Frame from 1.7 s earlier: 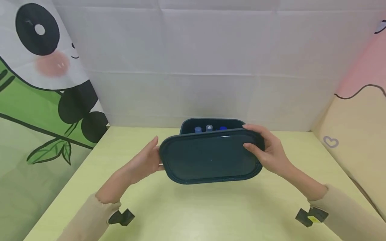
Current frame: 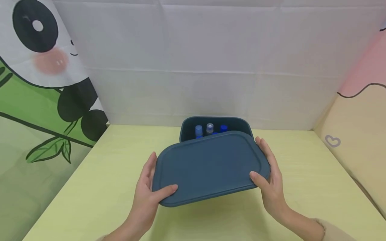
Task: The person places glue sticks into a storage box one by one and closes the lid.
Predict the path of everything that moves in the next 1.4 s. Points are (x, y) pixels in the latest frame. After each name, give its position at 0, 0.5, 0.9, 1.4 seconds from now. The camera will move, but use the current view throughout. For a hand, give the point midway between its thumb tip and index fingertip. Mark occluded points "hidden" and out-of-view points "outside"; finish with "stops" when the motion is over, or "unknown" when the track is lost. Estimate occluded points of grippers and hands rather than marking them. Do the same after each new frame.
dark teal box lid: (210, 168) (216, 134) (217, 134) hidden
left hand: (160, 166) (176, 131) (184, 128) unknown
right hand: (249, 153) (245, 133) (241, 133) unknown

